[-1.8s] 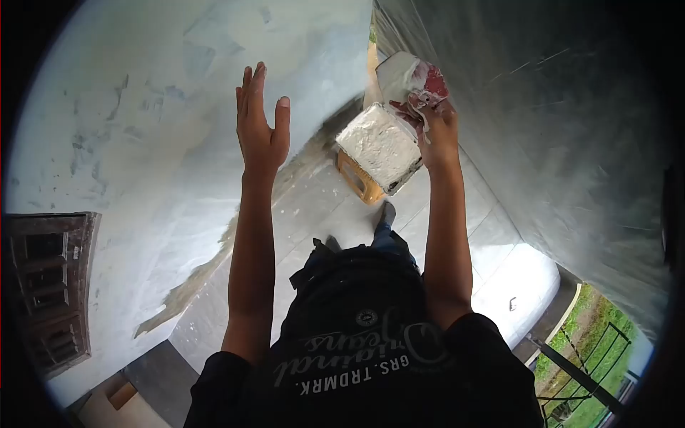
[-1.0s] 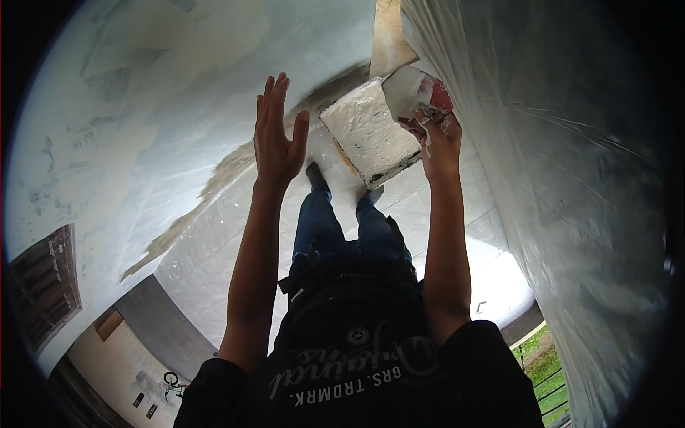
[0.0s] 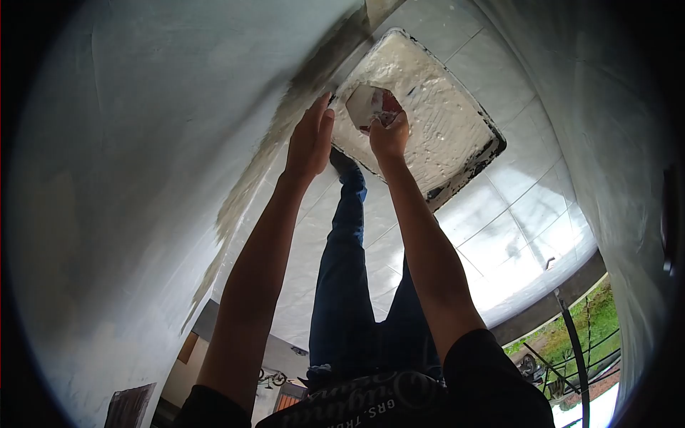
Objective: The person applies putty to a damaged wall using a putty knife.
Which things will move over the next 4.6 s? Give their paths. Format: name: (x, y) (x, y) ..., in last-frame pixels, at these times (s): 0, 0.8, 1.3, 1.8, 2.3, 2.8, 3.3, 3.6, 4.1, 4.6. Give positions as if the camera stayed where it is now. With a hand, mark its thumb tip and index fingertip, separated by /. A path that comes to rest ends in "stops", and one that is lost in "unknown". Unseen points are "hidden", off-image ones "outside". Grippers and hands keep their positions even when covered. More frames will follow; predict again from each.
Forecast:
red putty knife: (372, 108) (369, 109) (426, 126) (562, 267) hidden hidden hidden hidden hidden hidden
left hand: (329, 113)/(325, 93) (344, 111)/(333, 90) (318, 129)/(307, 97) outside/(142, 373) unknown
right hand: (372, 117)/(382, 110) (370, 120)/(378, 105) (429, 147)/(434, 118) (566, 306)/(588, 233) unknown

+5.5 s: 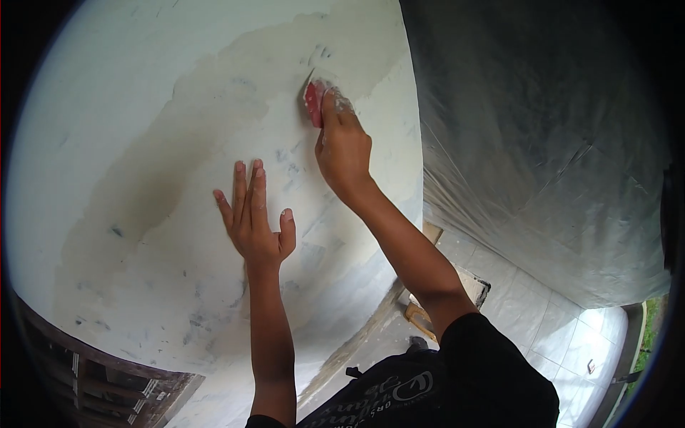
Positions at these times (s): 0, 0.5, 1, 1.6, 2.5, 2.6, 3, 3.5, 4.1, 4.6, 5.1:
red putty knife: (319, 98) (332, 98) (338, 104) (338, 93) (346, 151) (362, 124) (333, 146) (314, 130) (311, 157) (305, 148) (295, 129)
right hand: (331, 130)/(329, 94) (346, 131)/(345, 90) (357, 131)/(351, 90) (354, 122)/(352, 82) (354, 171)/(356, 137) (364, 151)/(372, 117) (344, 173)/(348, 137) (322, 159)/(329, 120) (320, 177)/(325, 142) (314, 173)/(314, 135) (305, 156)/(308, 118)

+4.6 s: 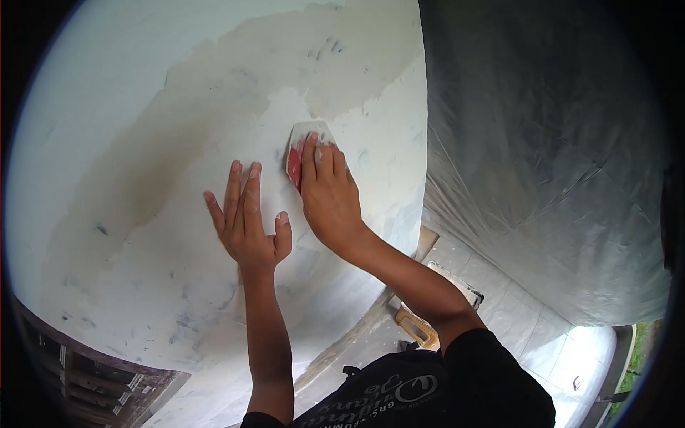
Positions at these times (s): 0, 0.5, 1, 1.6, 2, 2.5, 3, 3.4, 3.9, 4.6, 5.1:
red putty knife: (306, 149) (297, 127) (373, 131) (337, 91) (312, 108) (292, 209) (332, 109) (356, 128) (340, 147) (322, 94) (325, 92)
left hand: (274, 209)/(255, 167) (273, 208)/(254, 168) (273, 208)/(254, 167) (273, 212)/(251, 170) (260, 231)/(222, 194) (256, 232)/(220, 199) (261, 225)/(232, 192) (265, 221)/(235, 187) (268, 217)/(245, 180) stops
right hand: (314, 176)/(317, 136) (306, 157)/(312, 116) (377, 159)/(380, 133) (334, 131)/(346, 97) (309, 151)/(313, 116) (307, 242)/(302, 211) (333, 143)/(339, 110) (352, 165)/(363, 121) (337, 176)/(346, 136) (322, 133)/(332, 85) (320, 129)/(333, 83)

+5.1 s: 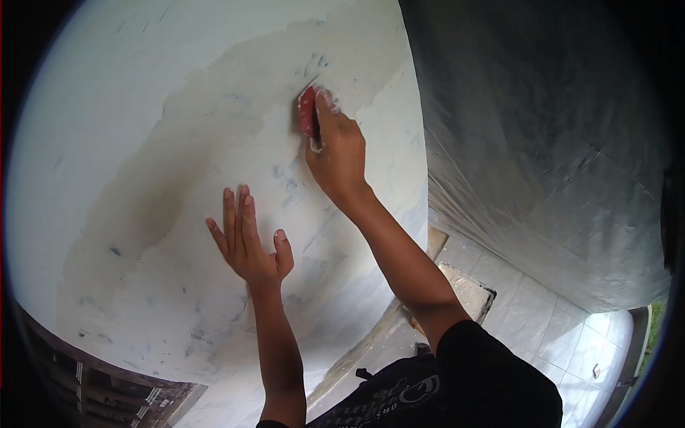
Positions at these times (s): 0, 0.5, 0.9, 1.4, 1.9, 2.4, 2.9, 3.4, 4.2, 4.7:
red putty knife: (316, 107) (313, 107) (314, 101) (334, 134) (332, 151) (328, 160) (326, 163) (322, 173) (296, 149) (291, 149)
right hand: (315, 143)/(322, 97) (310, 143)/(315, 94) (316, 135)/(317, 85) (333, 168)/(332, 122) (330, 186)/(329, 141) (330, 197)/(324, 153) (328, 199)/(318, 157) (325, 205)/(313, 166) (301, 184)/(283, 143) (296, 185)/(274, 143)

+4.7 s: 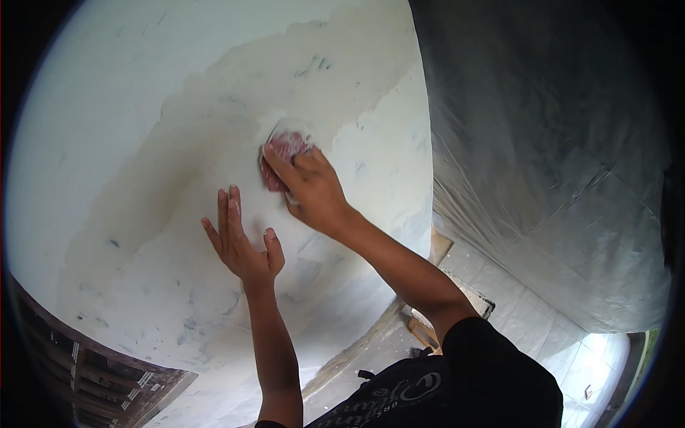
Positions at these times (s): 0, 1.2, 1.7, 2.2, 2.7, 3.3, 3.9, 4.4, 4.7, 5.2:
red putty knife: (287, 153) (307, 205) (309, 211) (303, 217) (286, 206) (312, 171) (330, 119) (344, 117) (309, 205) (301, 206)
left hand: (263, 226)/(235, 195) (262, 224)/(234, 195) (262, 225)/(237, 195) (262, 224)/(238, 196) (264, 234)/(236, 197) (258, 248)/(232, 200) (260, 247)/(232, 200) unknown
right hand: (291, 188)/(269, 147) (310, 240)/(286, 211) (313, 240)/(297, 205) (309, 252)/(287, 226) (286, 239)/(267, 217) (311, 208)/(297, 183) (321, 152)/(316, 126) (336, 144)/(332, 121) (312, 234)/(299, 225) (306, 235)/(297, 238)

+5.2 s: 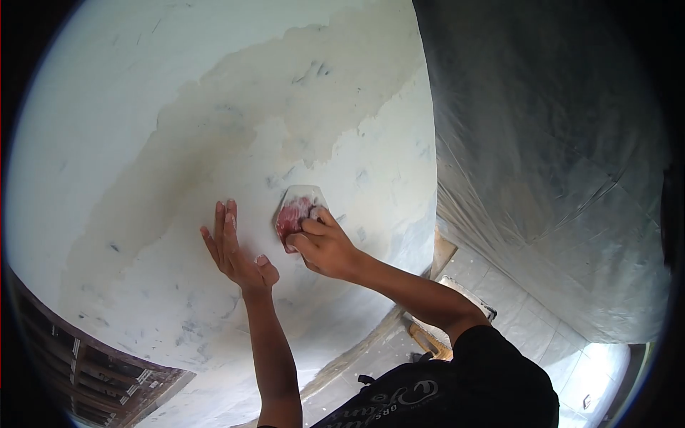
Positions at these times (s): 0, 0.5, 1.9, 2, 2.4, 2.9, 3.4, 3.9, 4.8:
red putty knife: (300, 213) (300, 211) (304, 168) (298, 216) (310, 163) (309, 168) (302, 163) (301, 153) (329, 109)
right hand: (305, 242)/(295, 246) (300, 242)/(297, 248) (305, 199)/(296, 201) (303, 246)/(300, 255) (308, 193)/(306, 199) (306, 200)/(301, 205) (299, 196)/(294, 201) (301, 187)/(296, 190) (324, 142)/(323, 144)

